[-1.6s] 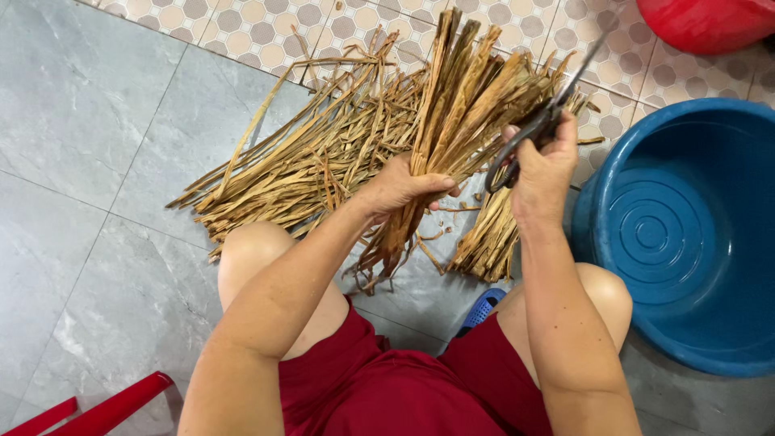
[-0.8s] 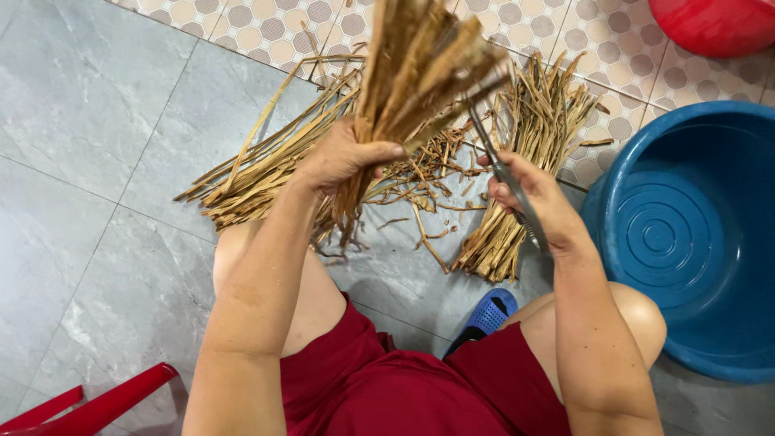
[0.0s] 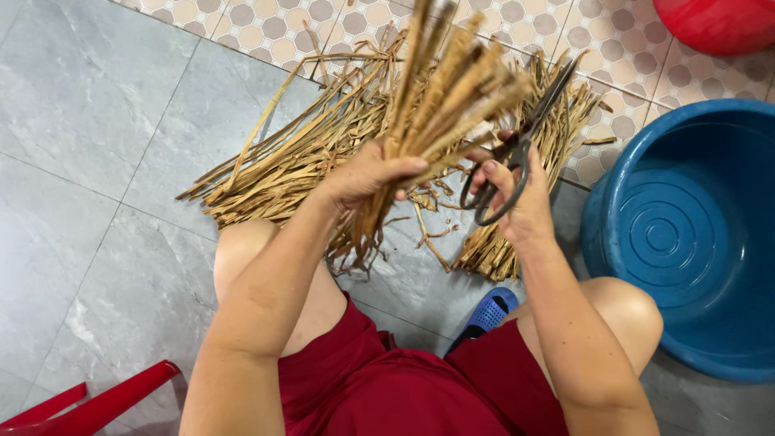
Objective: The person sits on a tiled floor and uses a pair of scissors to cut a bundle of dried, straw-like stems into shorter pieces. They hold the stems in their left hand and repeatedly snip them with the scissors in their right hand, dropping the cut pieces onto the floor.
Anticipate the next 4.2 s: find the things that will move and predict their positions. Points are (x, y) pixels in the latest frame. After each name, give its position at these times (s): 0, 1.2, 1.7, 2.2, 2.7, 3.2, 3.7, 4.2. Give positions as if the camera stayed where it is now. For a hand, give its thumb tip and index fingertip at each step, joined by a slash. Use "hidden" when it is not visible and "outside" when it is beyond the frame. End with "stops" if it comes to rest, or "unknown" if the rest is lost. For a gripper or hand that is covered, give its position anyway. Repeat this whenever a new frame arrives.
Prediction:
large dark metal scissors: (523, 138) (618, 116) (517, 167) (500, 166) (500, 163) (501, 169) (502, 171) (502, 157)
bundle of dried stems: (406, 136) (410, 137) (367, 118) (380, 125) (393, 128) (379, 125) (401, 137) (405, 135)
left hand: (423, 165)/(427, 155) (425, 162)/(417, 162) (385, 133)/(378, 132) (400, 151)/(391, 149) (410, 148)/(404, 147) (393, 136)/(391, 138) (420, 156)/(413, 158) (413, 135)/(417, 150)
right hand: (487, 164)/(505, 139) (554, 133)/(590, 110) (504, 186)/(506, 166) (485, 180)/(486, 176) (482, 184)/(488, 167) (484, 196)/(492, 174) (481, 196)/(489, 171) (477, 182)/(495, 155)

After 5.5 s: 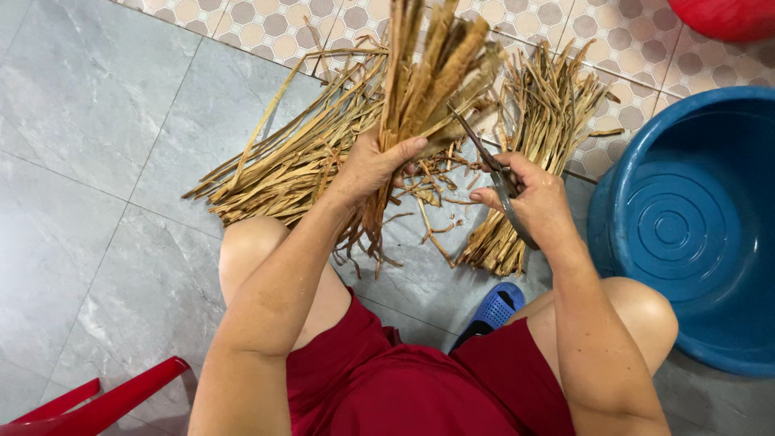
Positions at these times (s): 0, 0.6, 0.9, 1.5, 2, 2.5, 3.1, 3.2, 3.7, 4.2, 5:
large dark metal scissors: (494, 170) (514, 162) (512, 160) (533, 149) (507, 157) (511, 157) (507, 159) (508, 159) (533, 155) (512, 162) (524, 149)
bundle of dried stems: (403, 121) (397, 124) (398, 124) (385, 124) (386, 127) (398, 140) (388, 131) (389, 130) (376, 118) (396, 139) (377, 123)
left hand: (422, 141)/(416, 131) (415, 152)/(408, 144) (416, 154)/(411, 144) (399, 144)/(396, 139) (397, 142)/(397, 145) (411, 163)/(406, 166) (404, 143)/(403, 153) (402, 139)/(405, 148) (391, 131)/(385, 130) (412, 156)/(405, 153) (395, 138)/(388, 140)
right hand: (474, 195)/(490, 166) (488, 184)/(500, 158) (487, 182)/(500, 160) (501, 177)/(514, 150) (483, 187)/(502, 152) (484, 183)/(503, 150) (486, 182)/(497, 160) (487, 182)/(497, 161) (513, 178)/(519, 160) (488, 180)/(496, 164) (506, 171)/(511, 160)

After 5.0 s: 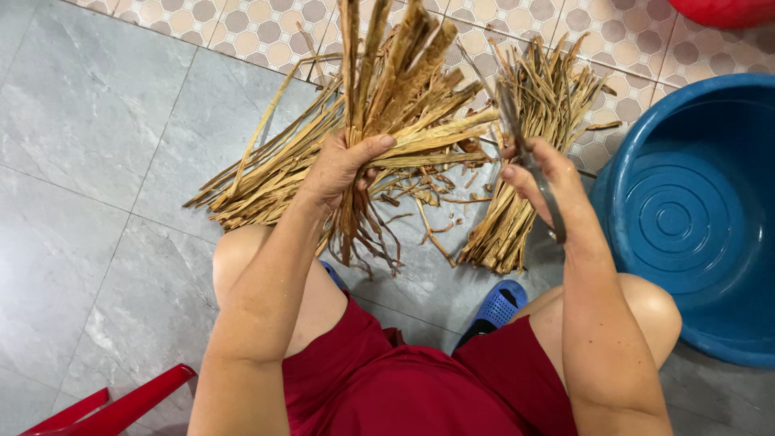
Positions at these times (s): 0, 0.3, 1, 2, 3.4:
large dark metal scissors: (519, 145) (517, 154) (508, 164) (557, 153) (527, 157)
bundle of dried stems: (371, 125) (373, 123) (374, 123) (422, 167) (397, 139)
left hand: (389, 139)/(383, 142) (386, 140)/(384, 139) (387, 138)/(387, 145) (428, 202)/(428, 170) (378, 156)/(403, 110)
right hand: (501, 169)/(507, 157) (498, 178)/(500, 159) (490, 187)/(491, 167) (515, 166)/(531, 136) (501, 180)/(512, 166)

